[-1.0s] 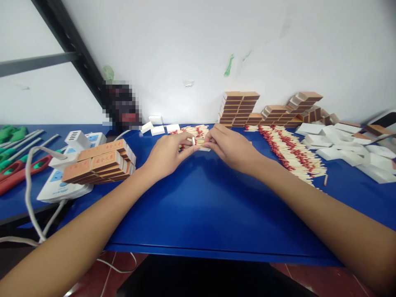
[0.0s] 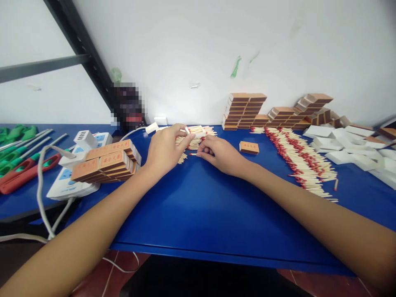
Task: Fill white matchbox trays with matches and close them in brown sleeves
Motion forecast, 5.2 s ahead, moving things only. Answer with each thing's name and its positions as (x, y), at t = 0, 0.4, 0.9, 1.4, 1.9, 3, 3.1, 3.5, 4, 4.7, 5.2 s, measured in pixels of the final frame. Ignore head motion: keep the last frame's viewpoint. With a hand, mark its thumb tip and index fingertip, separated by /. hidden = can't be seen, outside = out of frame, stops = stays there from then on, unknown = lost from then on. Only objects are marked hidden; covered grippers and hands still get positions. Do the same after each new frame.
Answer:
white matchbox tray: (196, 132) (198, 140) (206, 146) (195, 132) (197, 132) (207, 145) (207, 144) (193, 129) (195, 130) (195, 132) (196, 140)
red-tipped wooden match: (195, 154) (208, 144) (207, 144) hidden hidden hidden hidden hidden hidden hidden hidden
red-tipped wooden match: hidden hidden hidden hidden (196, 151) (207, 141) hidden hidden hidden hidden hidden
red-tipped wooden match: hidden hidden hidden hidden hidden hidden hidden hidden hidden (197, 153) (209, 155)
left hand: (193, 136)/(189, 133) (194, 145)/(192, 139) (205, 152)/(202, 147) (193, 135)/(189, 130) (194, 137)/(191, 131) (204, 150)/(203, 145) (204, 149)/(202, 144) (190, 132)/(187, 129) (192, 134)/(188, 130) (194, 136)/(189, 132) (192, 143)/(190, 138)
right hand: (199, 154)/(199, 156) (213, 145)/(214, 146) (210, 145)/(210, 146) (200, 153)/(195, 153) (199, 151)/(201, 154) (211, 140)/(211, 143) (215, 136)/(215, 139) (201, 150)/(196, 151) (199, 152)/(200, 153) (202, 152)/(203, 154) (214, 152)/(217, 154)

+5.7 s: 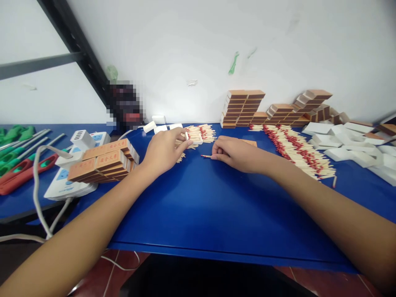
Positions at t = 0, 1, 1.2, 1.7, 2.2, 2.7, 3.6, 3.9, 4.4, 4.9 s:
white matchbox tray: (194, 137) (206, 147) (206, 146) (206, 147) (208, 150) (209, 152) (209, 162) (209, 162) (209, 162) (202, 153)
red-tipped wooden match: (207, 157) (207, 146) (206, 145) (206, 146) (207, 147) (208, 149) hidden hidden hidden hidden
left hand: (190, 142)/(189, 136) (203, 151)/(201, 146) (202, 151)/(200, 146) (203, 150)/(200, 148) (205, 153)/(203, 148) (205, 155)/(205, 150) (206, 169)/(202, 162) (206, 169)/(202, 161) (205, 169)/(199, 163) (198, 160)/(192, 152)
right hand: (212, 155)/(217, 159) (212, 147)/(215, 148) (211, 147)/(217, 150) (211, 148)/(214, 151) (209, 146)/(212, 149) (212, 148)/(208, 149) (209, 155)/(212, 157) (208, 156)/(210, 157) (203, 160)/(206, 159) (210, 144)/(211, 149)

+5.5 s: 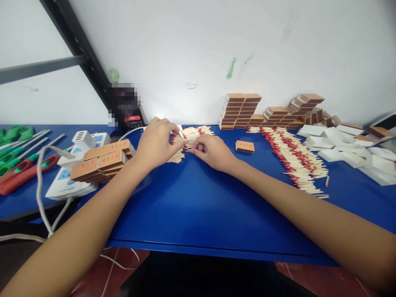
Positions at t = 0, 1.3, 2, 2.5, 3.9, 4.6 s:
white matchbox tray: (190, 134) (208, 159) (209, 161) stops
red-tipped wooden match: (189, 149) (208, 155) hidden hidden hidden hidden
left hand: (186, 140)/(180, 137) (204, 166)/(201, 159) stops
right hand: (193, 150)/(194, 152) (211, 154)/(214, 157) (208, 156)/(211, 157) (209, 158)/(212, 160) (208, 159)/(211, 160) (205, 160)/(210, 161)

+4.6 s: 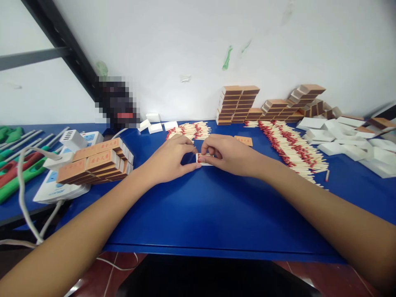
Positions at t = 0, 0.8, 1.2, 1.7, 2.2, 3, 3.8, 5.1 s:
white matchbox tray: (205, 160) (205, 160) (206, 158) (205, 159) (205, 159) (205, 158) (206, 156) (203, 146)
brown matchbox sleeve: (244, 140) (244, 140) (244, 140) (244, 140) (244, 140) (244, 140) (231, 148) (222, 144)
left hand: (202, 164)/(199, 158) (201, 165)/(199, 159) (201, 165)/(198, 158) (202, 165)/(199, 158) (201, 165)/(198, 158) (200, 165)/(198, 157) (204, 162)/(201, 154) (200, 151)/(198, 145)
right hand: (201, 157)/(206, 158) (205, 154)/(207, 157) (207, 152)/(211, 153) (211, 154)/(215, 156) (211, 155)/(215, 157) (211, 156)/(212, 158) (232, 155)/(231, 148) (223, 154)/(219, 142)

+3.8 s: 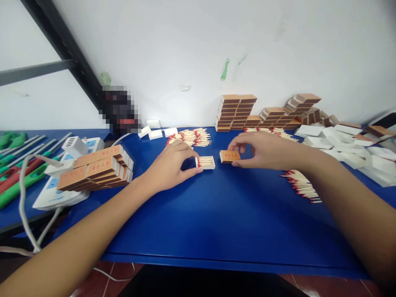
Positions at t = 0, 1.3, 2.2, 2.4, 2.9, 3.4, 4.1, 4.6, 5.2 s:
white matchbox tray: (205, 163) (202, 153) (199, 149) (199, 149) (196, 158) (197, 157) (197, 157) (200, 157) (237, 150)
brown matchbox sleeve: (230, 156) (221, 152) (218, 145) (218, 148) (216, 151) (216, 150) (220, 148) (223, 163) (226, 163)
left hand: (203, 169)/(200, 161) (200, 158)/(197, 152) (202, 157)/(197, 148) (202, 157)/(199, 148) (204, 168)/(203, 158) (205, 169)/(202, 155) (204, 164)/(201, 151) (207, 166)/(201, 153) (228, 177)/(217, 156)
right hand: (232, 162)/(230, 155) (222, 161)/(218, 149) (219, 152)/(216, 141) (221, 152)/(217, 143) (219, 158)/(211, 144) (220, 158)/(212, 144) (223, 150)/(214, 140) (220, 168)/(214, 154) (241, 159)/(233, 150)

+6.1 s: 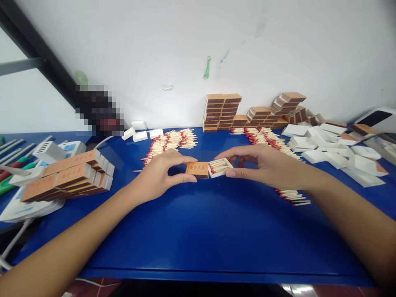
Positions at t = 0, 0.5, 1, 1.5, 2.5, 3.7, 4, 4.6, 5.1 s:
white matchbox tray: (220, 167) (217, 163) (213, 152) hidden hidden hidden hidden hidden hidden
brown matchbox sleeve: (197, 169) (199, 167) (197, 156) (199, 158) (253, 108) (242, 115) (243, 114) (240, 117) (240, 117)
brown matchbox sleeve: (255, 110) (255, 110) (255, 110) (255, 110) hidden hidden hidden hidden (250, 102)
left hand: (199, 179)/(200, 164) (200, 181)/(198, 165) (199, 169)/(194, 151) (198, 173)/(195, 154) (196, 178)/(197, 164) (192, 175)/(196, 166) stops
right hand: (224, 174)/(214, 163) (219, 170)/(214, 160) (210, 169)/(209, 140) (204, 183)/(197, 148) (250, 113)/(250, 107) (238, 115)/(246, 112) (237, 117)/(247, 115) (242, 115)/(241, 114) (251, 101)/(248, 102)

